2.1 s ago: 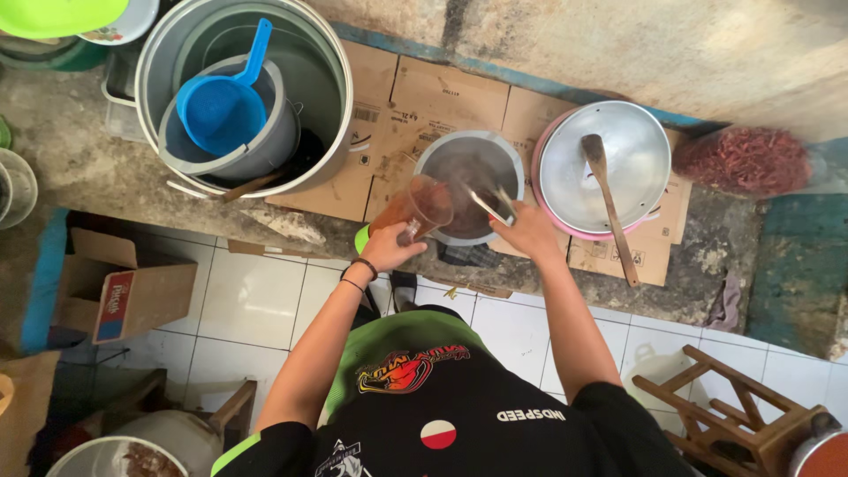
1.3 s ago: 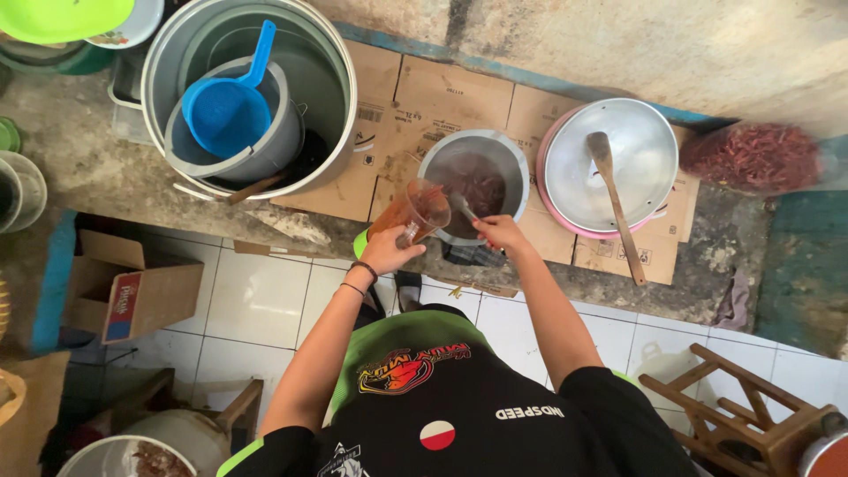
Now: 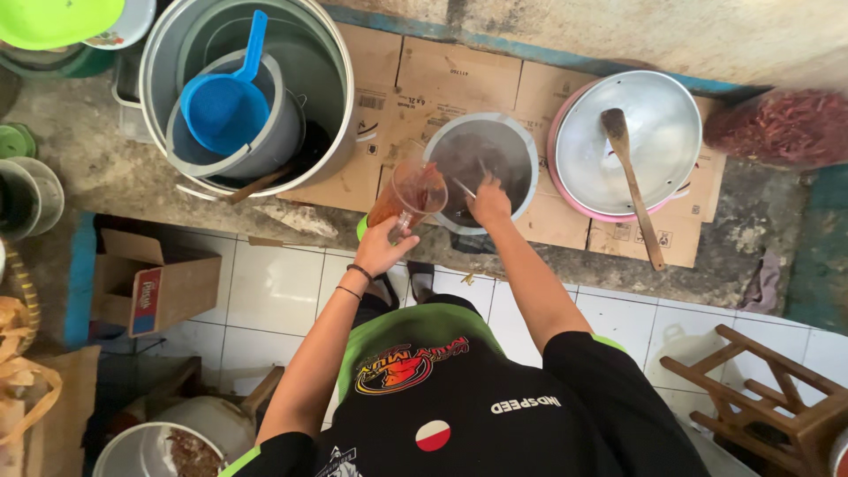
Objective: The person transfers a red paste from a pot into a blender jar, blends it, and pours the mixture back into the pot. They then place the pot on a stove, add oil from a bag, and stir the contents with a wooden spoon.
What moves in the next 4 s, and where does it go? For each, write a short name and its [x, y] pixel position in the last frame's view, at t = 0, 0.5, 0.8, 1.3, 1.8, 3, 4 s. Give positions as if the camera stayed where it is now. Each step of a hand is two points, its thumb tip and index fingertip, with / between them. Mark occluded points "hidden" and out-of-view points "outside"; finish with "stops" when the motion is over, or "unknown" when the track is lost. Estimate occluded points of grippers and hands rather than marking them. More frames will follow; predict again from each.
clear blender jar with green base: [405, 197] [415, 206] [425, 206] [425, 204] [419, 208] [419, 204] [406, 212]
metal tongs with red grip: [476, 184] [484, 200] [491, 194] [512, 201] [469, 206] [499, 210] [557, 234]
left hand: [415, 240]/[402, 234] [423, 243]/[410, 236] [434, 242]/[419, 236] [432, 241]/[418, 235] [425, 244]/[412, 240] [418, 242]/[407, 232] [403, 247]/[395, 248]
right hand: [466, 198]/[490, 172] [483, 201]/[484, 204] [502, 213]/[501, 207] [507, 221]/[533, 224] [467, 215]/[481, 211] [491, 229]/[511, 209] [525, 238]/[575, 241]

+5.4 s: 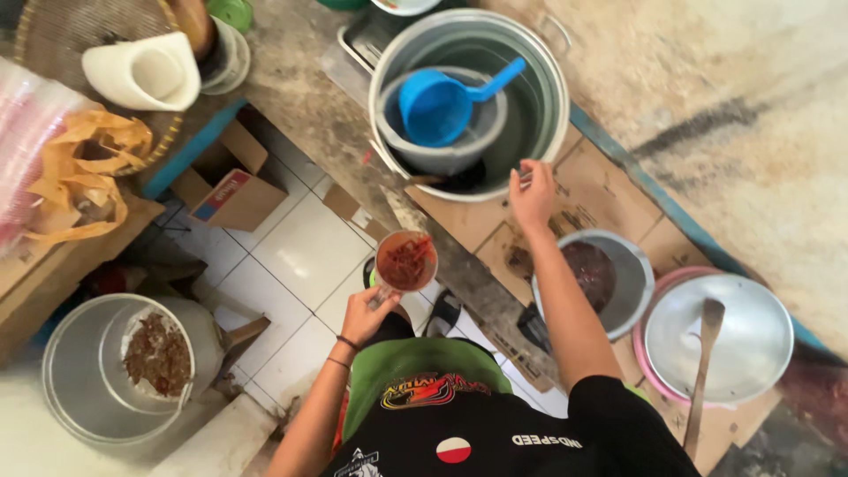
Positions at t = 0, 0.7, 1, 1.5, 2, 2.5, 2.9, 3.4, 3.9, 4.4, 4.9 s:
clear blender jar with green base: [405, 262] [303, 210] [300, 194] [317, 183] [295, 178] [267, 133] [254, 120] [285, 105] [315, 125] [348, 172] [452, 251]
round metal mesh strainer: hidden hidden hidden hidden hidden hidden hidden hidden [513, 121] [580, 251] [626, 275]
gray plastic bucket with chipped rim: [444, 119] [444, 119] [454, 124] [542, 8] [484, 94] [453, 85] [434, 97] [441, 91] stops
blue plastic water dipper: [436, 107] [449, 111] [452, 115] outside [482, 81] [463, 90] [436, 117] [439, 103] stops
left hand: [395, 299]/[385, 301] [295, 240]/[293, 241] [295, 223]/[292, 223] [317, 218]/[314, 220] [298, 215]/[300, 215] [257, 163]/[258, 168] [240, 147]/[239, 154] [264, 131]/[261, 138] [289, 146]/[289, 149] [316, 181]/[317, 178] [425, 266]/[419, 261]
right hand: [514, 174]/[521, 166] [474, 120]/[487, 98] [497, 144]/[520, 147] [597, 49]/[602, 48] [539, 113]/[552, 111] [476, 105]/[474, 113] [473, 73]/[463, 81] [502, 110]/[506, 120] [516, 132]/[519, 141] [598, 292]/[590, 301] [611, 299]/[614, 298]

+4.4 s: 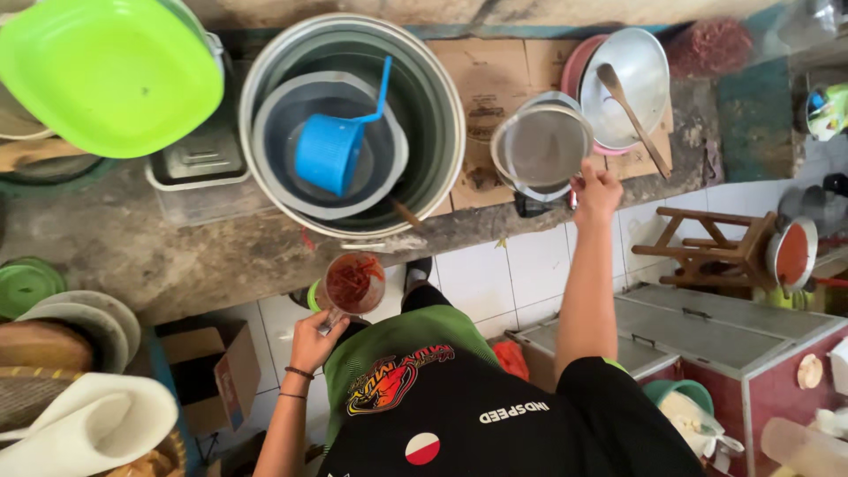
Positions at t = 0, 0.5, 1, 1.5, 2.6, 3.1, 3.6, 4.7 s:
clear blender jar with green base: [351, 285] [469, 239] [511, 216] [515, 202] [537, 180] [550, 164] [561, 165] [544, 178]
round metal mesh strainer: [546, 147] [577, 126] [563, 121] [538, 156] [575, 132] [637, 131] [655, 138] [549, 153]
left hand: [346, 321]/[337, 316] [471, 271]/[459, 271] [517, 245]/[503, 244] [518, 228]/[503, 228] [552, 192]/[529, 204] [570, 171]/[547, 174] [578, 174]/[552, 182] [551, 195]/[534, 209]
right hand: [588, 163]/[589, 174] [583, 151]/[585, 148] [577, 145]/[577, 140] [565, 148]/[568, 147] [615, 125]/[623, 128] [667, 130]/[677, 127] [684, 143]/[696, 147] [573, 135]/[581, 135]

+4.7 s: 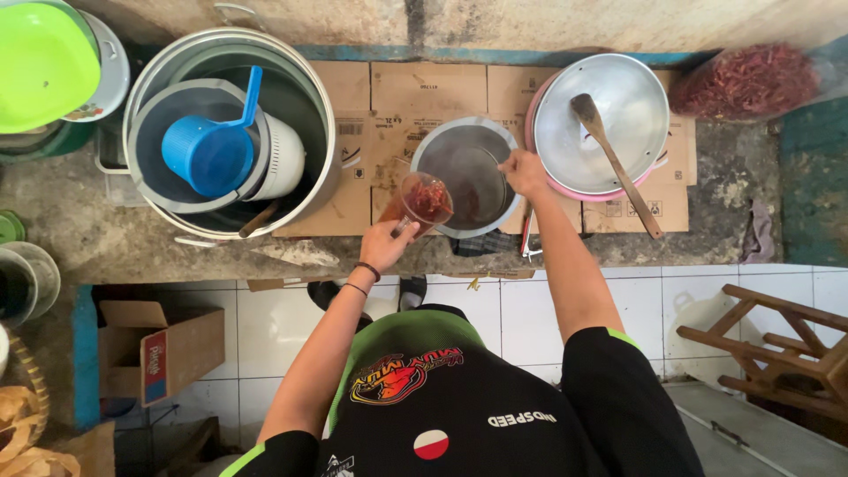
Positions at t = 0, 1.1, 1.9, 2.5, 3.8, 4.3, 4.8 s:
clear blender jar with green base: [416, 205] [415, 206] [431, 192] [416, 194] [413, 193] [419, 195] [427, 193]
round metal mesh strainer: [469, 184] [499, 149] [474, 163] [482, 144] [471, 163] [460, 174] [466, 171]
left hand: [416, 226]/[407, 239] [428, 217]/[408, 226] [442, 207]/[424, 216] [410, 218]/[406, 231] [407, 215]/[404, 224] [432, 209]/[415, 217] [430, 210]/[419, 213]
right hand: [499, 166]/[509, 168] [552, 146]/[557, 155] [520, 175]/[531, 178] [486, 162]/[491, 160] [512, 155]/[520, 161] [503, 189]/[512, 192] [516, 188]/[525, 195]

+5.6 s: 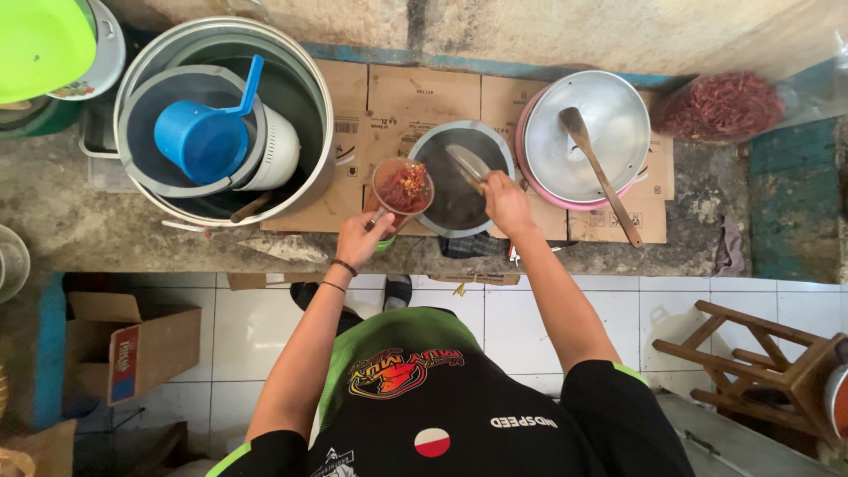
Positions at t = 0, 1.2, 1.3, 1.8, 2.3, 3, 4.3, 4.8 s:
clear blender jar with green base: [399, 193] [406, 209] [407, 211] [410, 212] [403, 206] [345, 222] [403, 307] [564, 351]
round metal mesh strainer: [469, 167] [468, 183] [467, 205] [472, 199] [465, 185] [456, 178] hidden hidden
left hand: [391, 216]/[388, 227] [398, 232]/[396, 242] [400, 234]/[398, 243] [403, 236]/[402, 247] [395, 231]/[396, 241] [341, 252]/[346, 260] [359, 302]/[356, 309] [534, 331]/[523, 338]
right hand: [482, 186]/[487, 183] [473, 218]/[469, 211] [476, 242]/[471, 234] [475, 261]/[471, 253] [482, 221]/[486, 222] [454, 227]/[451, 216] [463, 350]/[460, 360] [545, 439]/[538, 441]

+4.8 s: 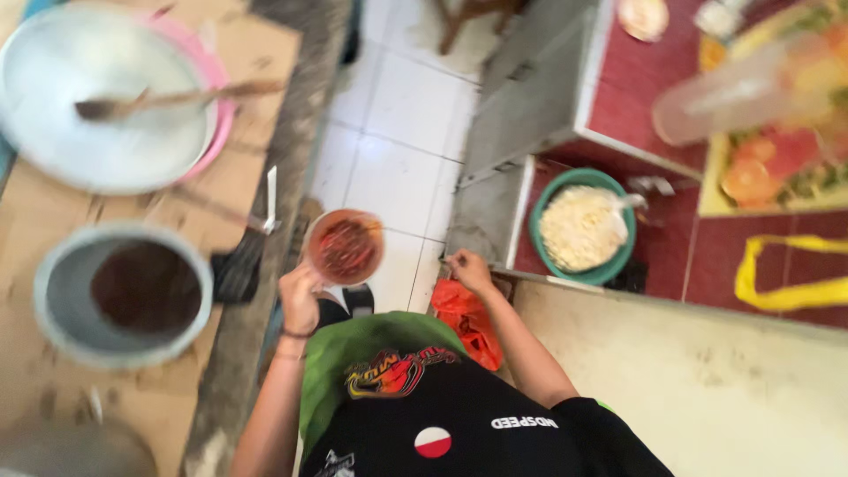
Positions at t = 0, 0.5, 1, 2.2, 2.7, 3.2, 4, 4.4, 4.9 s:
clear blender jar with green base: [343, 248] [408, 131] [631, 42] [674, 46] [674, 46] [674, 46] [674, 46] [674, 46] [700, 13]
translucent plastic pitcher: [735, 90] [735, 90] [735, 90] outside outside outside [748, 93] stops
round white blender lid: [643, 16] [643, 16] [643, 16] [643, 16] [643, 16] [643, 16] [643, 16] [624, 30] outside
left hand: [313, 276]/[320, 287] [371, 144]/[370, 157] [596, 26]/[585, 40] [505, 11]/[496, 11] outside outside/[435, 2] [624, 3]/[616, 0] [620, 14]/outside outside
right hand: [448, 257]/[451, 261] [497, 178]/[499, 184] [713, 106]/[729, 120] outside outside outside [745, 132]/[724, 140] [637, 6]/[658, 12] [705, 14]/[687, 10]

